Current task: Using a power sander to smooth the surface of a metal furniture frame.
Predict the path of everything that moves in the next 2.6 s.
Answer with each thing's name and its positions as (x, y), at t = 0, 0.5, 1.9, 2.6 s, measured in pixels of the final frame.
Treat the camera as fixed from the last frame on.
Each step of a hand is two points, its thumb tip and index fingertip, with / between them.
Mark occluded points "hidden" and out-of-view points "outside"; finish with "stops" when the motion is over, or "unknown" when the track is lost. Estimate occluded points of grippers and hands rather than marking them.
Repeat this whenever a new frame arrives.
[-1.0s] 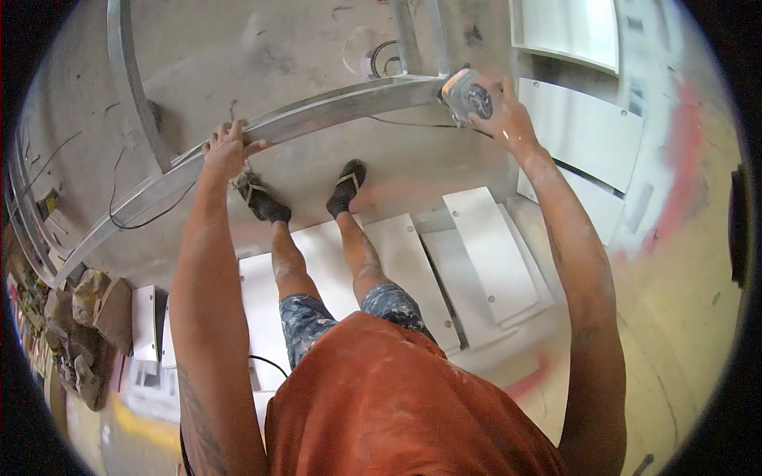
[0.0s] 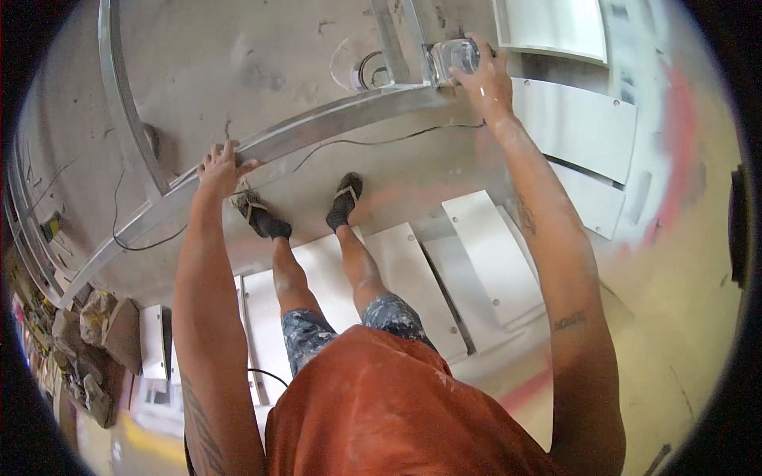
grey power sander: (457, 59) (461, 95) (446, 95) (459, 84)
left hand: (259, 159)/(233, 139) (267, 160)/(239, 141) (264, 163)/(248, 144) (266, 160)/(233, 147)
right hand: (453, 68)/(471, 34) (459, 103)/(481, 72) (443, 103)/(467, 71) (451, 91)/(470, 59)

